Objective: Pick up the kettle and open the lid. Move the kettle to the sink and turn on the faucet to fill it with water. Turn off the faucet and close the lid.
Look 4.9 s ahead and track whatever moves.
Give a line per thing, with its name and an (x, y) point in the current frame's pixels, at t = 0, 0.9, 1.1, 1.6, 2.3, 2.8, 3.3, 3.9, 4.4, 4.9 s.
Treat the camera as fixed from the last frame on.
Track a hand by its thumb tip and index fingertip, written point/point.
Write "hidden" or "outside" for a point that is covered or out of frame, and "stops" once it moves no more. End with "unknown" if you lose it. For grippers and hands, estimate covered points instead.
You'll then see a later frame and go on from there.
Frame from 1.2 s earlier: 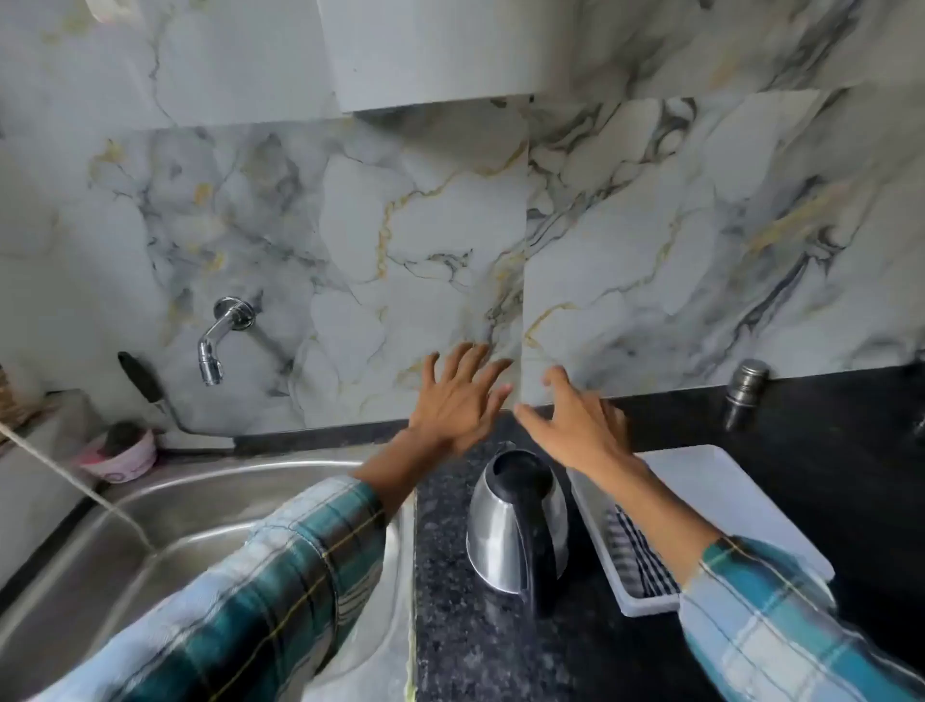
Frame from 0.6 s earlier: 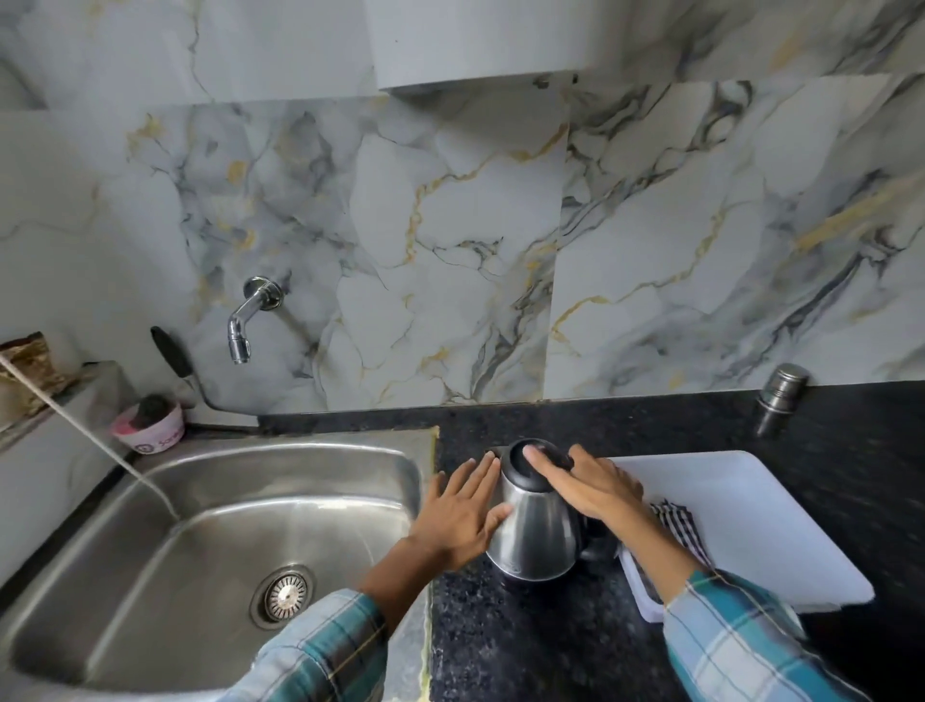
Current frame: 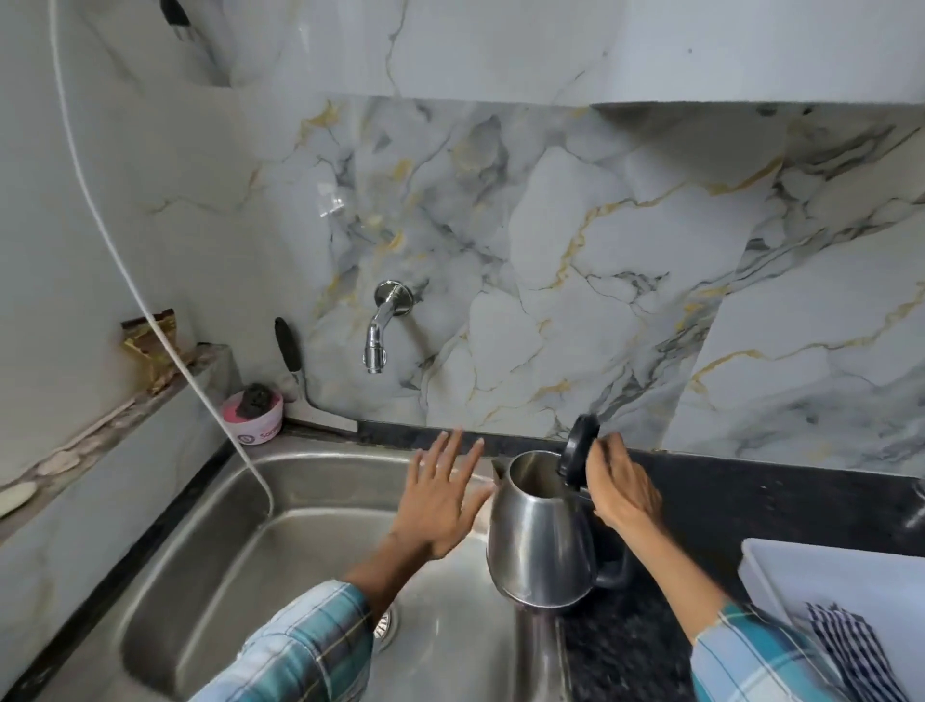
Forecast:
steel kettle with black lid and handle: (542, 533) (287, 484) (274, 480) (283, 452) (276, 472) (285, 481) (278, 462) (297, 470) (316, 442) (358, 420)
left hand: (488, 483)/(476, 436) (281, 385)/(292, 386) (259, 352)/(254, 328) (259, 337)/(263, 304) (257, 338)/(261, 306) (261, 364)/(273, 364) (239, 356)/(260, 352) (273, 355)/(265, 365) (284, 358)/(279, 340) (325, 353)/(332, 352)
right hand: (592, 438)/(594, 455) (319, 392)/(334, 410) (297, 388)/(317, 402) (308, 367)/(321, 378) (288, 370)/(302, 387) (305, 386)/(316, 398) (291, 363)/(303, 377) (302, 372)/(316, 385) (329, 353)/(348, 376) (369, 367)/(394, 387)

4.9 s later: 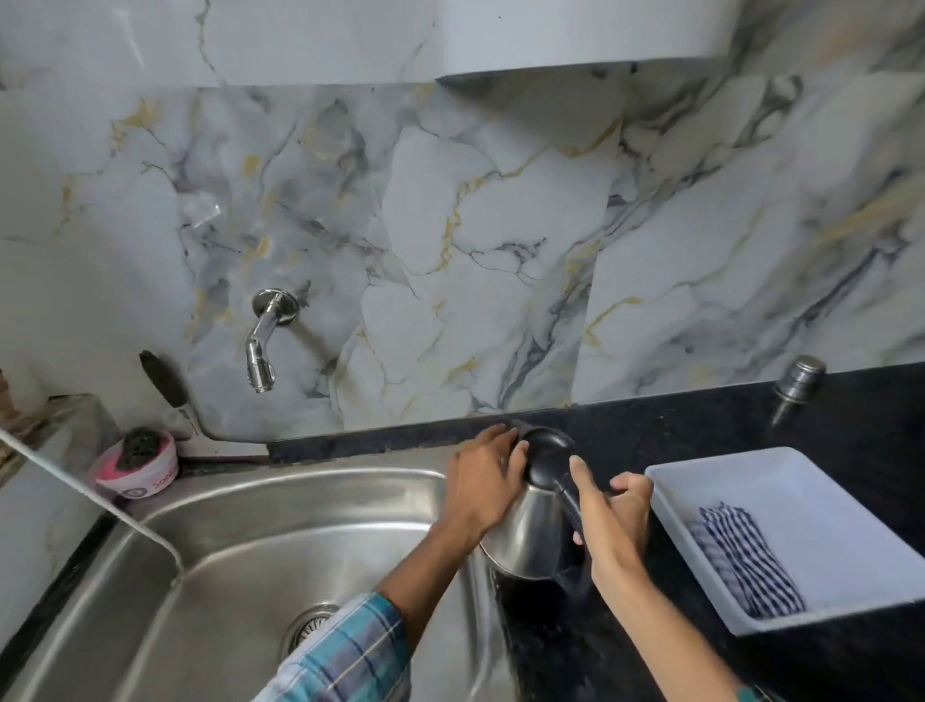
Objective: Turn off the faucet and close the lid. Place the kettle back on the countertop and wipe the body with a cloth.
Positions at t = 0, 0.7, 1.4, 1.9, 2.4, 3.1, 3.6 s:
steel kettle with black lid and handle: (532, 514) (766, 688) stops
blue and white checked cloth: (747, 559) outside outside (867, 627) (873, 631) outside outside
left hand: (528, 444)/(524, 438) (781, 554)/(754, 521) (879, 631)/(806, 567) (892, 626)/(815, 565) (875, 622)/(798, 565) (842, 649)/(782, 595) (915, 624)/(852, 552)
right hand: (579, 462)/(609, 488) outside outside (875, 608)/(817, 599) (867, 604)/(821, 600) outside outside

